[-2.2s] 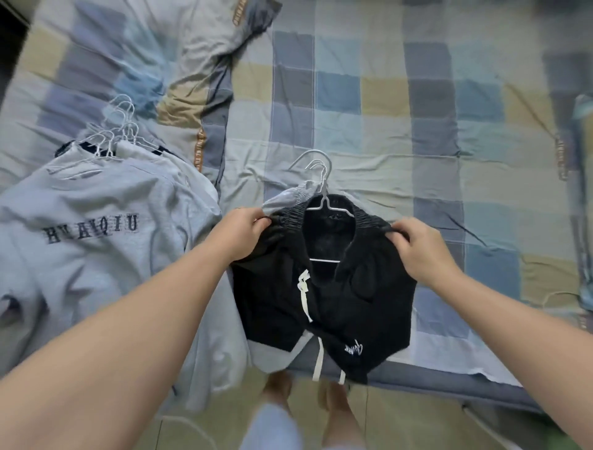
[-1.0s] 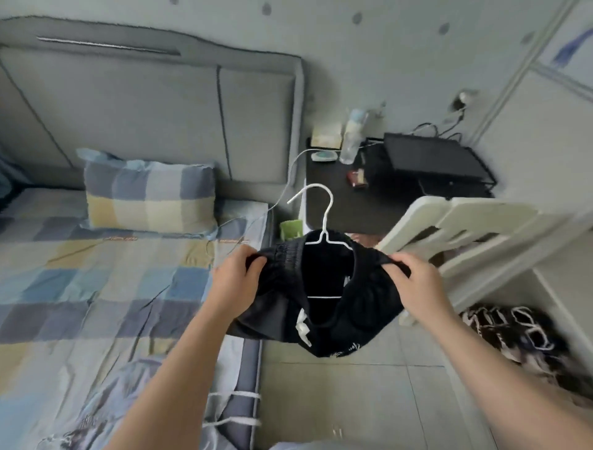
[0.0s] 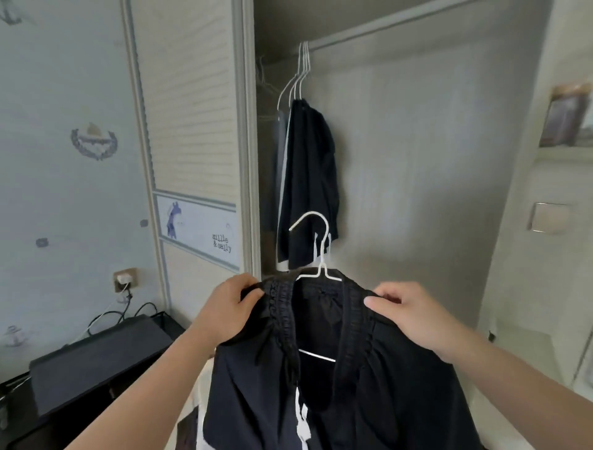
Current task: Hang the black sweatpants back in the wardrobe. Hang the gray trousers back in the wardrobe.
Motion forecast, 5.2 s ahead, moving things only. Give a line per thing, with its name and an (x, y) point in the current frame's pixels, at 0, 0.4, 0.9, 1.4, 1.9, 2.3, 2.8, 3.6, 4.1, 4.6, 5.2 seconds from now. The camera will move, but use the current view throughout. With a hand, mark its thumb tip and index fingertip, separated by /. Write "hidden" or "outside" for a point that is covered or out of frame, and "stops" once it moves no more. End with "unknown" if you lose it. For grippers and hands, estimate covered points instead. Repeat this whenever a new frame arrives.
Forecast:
black drawstring shorts on hanger: (329, 371) (372, 295) (350, 243) (327, 187) (341, 134) (336, 126) (314, 131) (308, 145) (308, 158) hidden hidden
left hand: (259, 289)/(263, 292) (310, 235)/(315, 234) (312, 181)/(310, 198) (314, 128)/(307, 141) (320, 62)/(317, 73) (318, 64)/(318, 70) (306, 86)/(304, 80) (284, 98)/(279, 81) (191, 167)/(173, 135) outside unknown
right hand: (365, 299)/(375, 318) (379, 236)/(369, 242) (324, 170)/(328, 171) (346, 112)/(338, 125) (356, 51)/(348, 59) (340, 44)/(332, 52) (305, 80)/(304, 86) (301, 88)/(306, 79) (223, 161)/(225, 139) outside unknown

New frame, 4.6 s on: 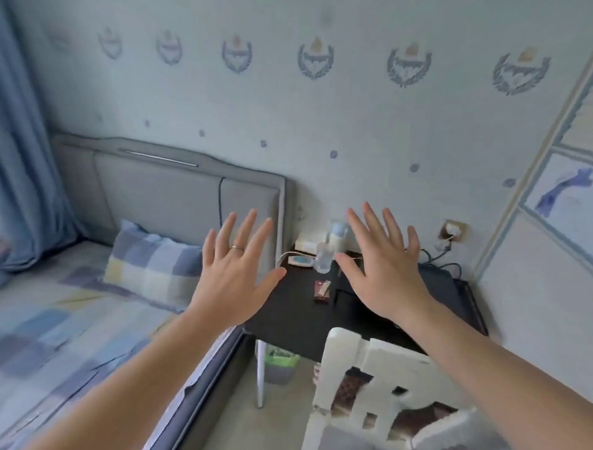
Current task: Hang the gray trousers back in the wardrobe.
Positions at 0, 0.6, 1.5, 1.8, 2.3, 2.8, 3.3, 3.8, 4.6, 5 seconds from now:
left hand: (282, 265)/(270, 219) (67, 350)/(37, 325) outside outside outside outside outside outside (277, 366)/(271, 367) (553, 343)/(546, 342)
right hand: (339, 248)/(349, 210) (107, 312)/(114, 284) outside outside outside outside outside (39, 399)/(35, 403) outside outside

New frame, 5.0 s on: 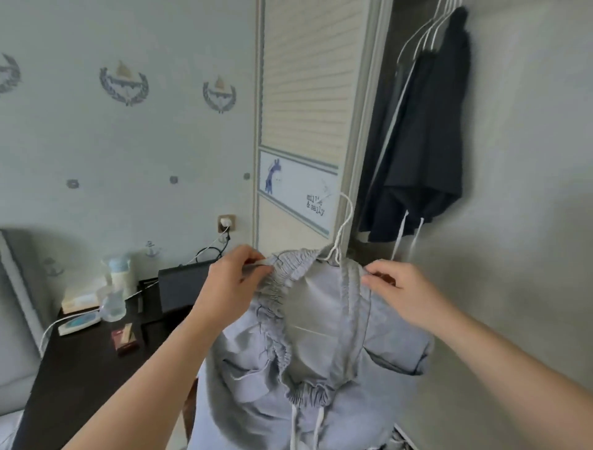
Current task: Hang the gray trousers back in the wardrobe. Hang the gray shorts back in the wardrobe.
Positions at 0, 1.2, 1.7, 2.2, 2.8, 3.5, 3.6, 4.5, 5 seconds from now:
gray drawstring shorts on hanger: (310, 362) (499, 172) (464, 128) (475, 82) (458, 78) (446, 90) (450, 90) (409, 117) hidden
left hand: (266, 267)/(263, 268) (472, 87)/(469, 99) (461, 55)/(446, 68) (472, 2)/(461, 13) (457, 11)/(452, 14) (432, 36)/(429, 30) (436, 34)/(430, 24) (247, 169)/(232, 129) outside
right hand: (361, 276)/(363, 289) (517, 81)/(507, 87) (486, 40)/(484, 55) outside (476, 10)/(467, 0) (453, 24)/(449, 13) (456, 21)/(457, 10) (274, 172)/(277, 144) outside

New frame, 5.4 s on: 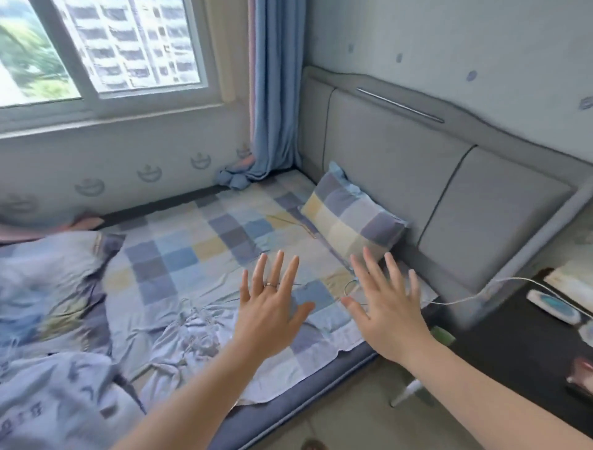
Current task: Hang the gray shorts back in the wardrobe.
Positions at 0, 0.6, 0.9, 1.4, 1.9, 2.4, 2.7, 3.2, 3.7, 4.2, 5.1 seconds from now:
pale gray-white shorts on hanger: (195, 343) (195, 343) (195, 343) (195, 343) (204, 355) (198, 344) (194, 332) (206, 315) (305, 354) outside hidden
left hand: (312, 298)/(296, 255) (186, 327)/(167, 308) (164, 337)/(154, 325) (177, 348)/(166, 340) (170, 326)/(164, 326) (169, 322)/(166, 323) (166, 315)/(163, 318) (180, 291)/(176, 290) (297, 288)/(292, 286) outside unknown
right hand: (348, 294)/(354, 253) (215, 303)/(222, 281) (197, 317)/(204, 295) (208, 322)/(212, 309) (213, 316)/(215, 305) (216, 304)/(215, 301) (225, 292)/(227, 296) (260, 296)/(253, 298) (404, 366)/(401, 364) unknown

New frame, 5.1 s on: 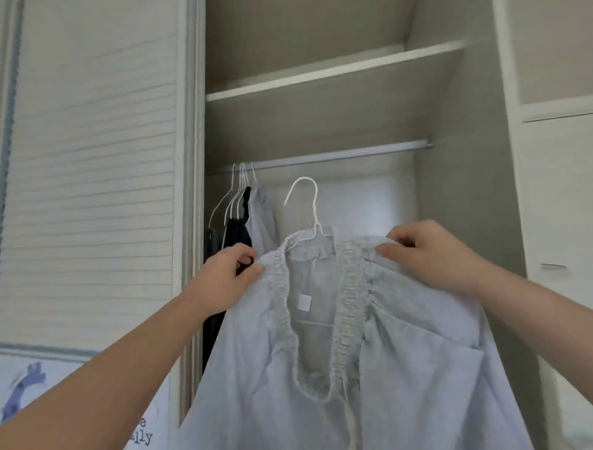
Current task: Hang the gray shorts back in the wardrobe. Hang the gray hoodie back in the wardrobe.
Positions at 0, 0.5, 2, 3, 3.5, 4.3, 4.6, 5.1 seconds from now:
pale gray-white shorts on hanger: (347, 357) (375, 307) (273, 238) (272, 256) (283, 267) stops
left hand: (262, 263)/(260, 259) (308, 234)/(310, 241) (259, 185)/(258, 187) (261, 200)/(252, 186) (182, 300)/(157, 251) unknown
right hand: (378, 246)/(402, 263) (372, 217)/(365, 225) (276, 182)/(271, 181) (271, 190)/(272, 179) (208, 281)/(207, 247) unknown

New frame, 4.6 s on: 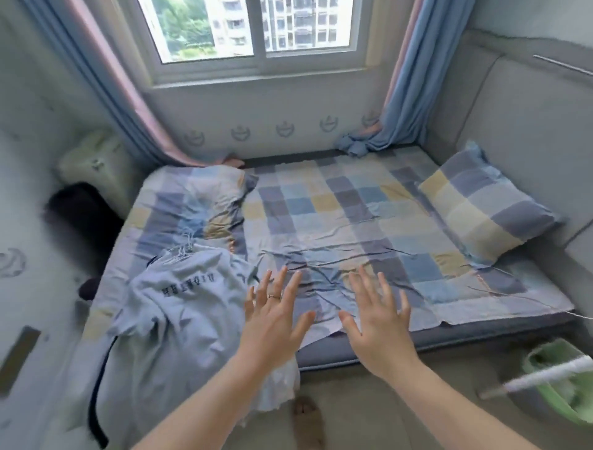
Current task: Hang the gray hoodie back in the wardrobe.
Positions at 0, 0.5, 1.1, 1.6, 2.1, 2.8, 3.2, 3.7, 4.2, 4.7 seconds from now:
gray HUANQIU shirt on hanger: (190, 325) (190, 325) (190, 325) (206, 317) (198, 307) (209, 305) (291, 349) outside hidden hidden
left hand: (311, 309)/(299, 271) (196, 287)/(179, 273) (152, 277)/(145, 272) (148, 269)/(143, 269) (137, 256)/(138, 261) (176, 231)/(180, 232) (278, 243)/(282, 245) outside unknown
right hand: (341, 311)/(349, 276) (238, 261)/(242, 243) (203, 257)/(207, 245) (201, 254)/(205, 248) (204, 243)/(206, 238) (265, 234)/(266, 238) (401, 313)/(398, 320) outside unknown

